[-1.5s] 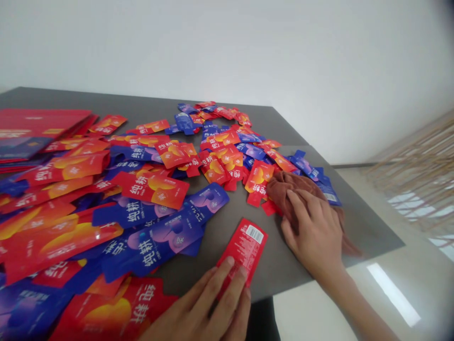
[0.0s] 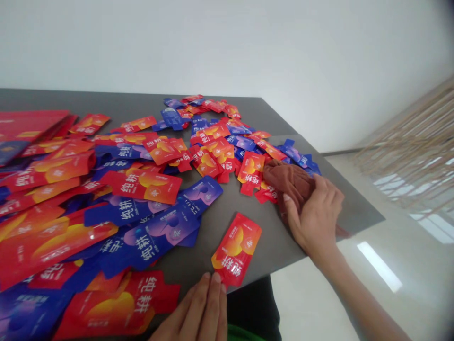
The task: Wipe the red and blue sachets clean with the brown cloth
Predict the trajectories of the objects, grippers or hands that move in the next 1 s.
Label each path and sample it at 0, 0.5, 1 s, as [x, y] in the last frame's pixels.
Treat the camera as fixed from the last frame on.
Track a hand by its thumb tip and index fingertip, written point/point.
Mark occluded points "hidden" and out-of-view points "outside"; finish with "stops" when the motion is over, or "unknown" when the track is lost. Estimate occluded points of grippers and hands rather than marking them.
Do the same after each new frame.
brown cloth: [294, 188] [302, 197] [252, 234]
small red sachet: [237, 249] [237, 249] [232, 261]
right hand: [282, 198]/[310, 173] [295, 218]/[294, 199] [247, 265]/[234, 246]

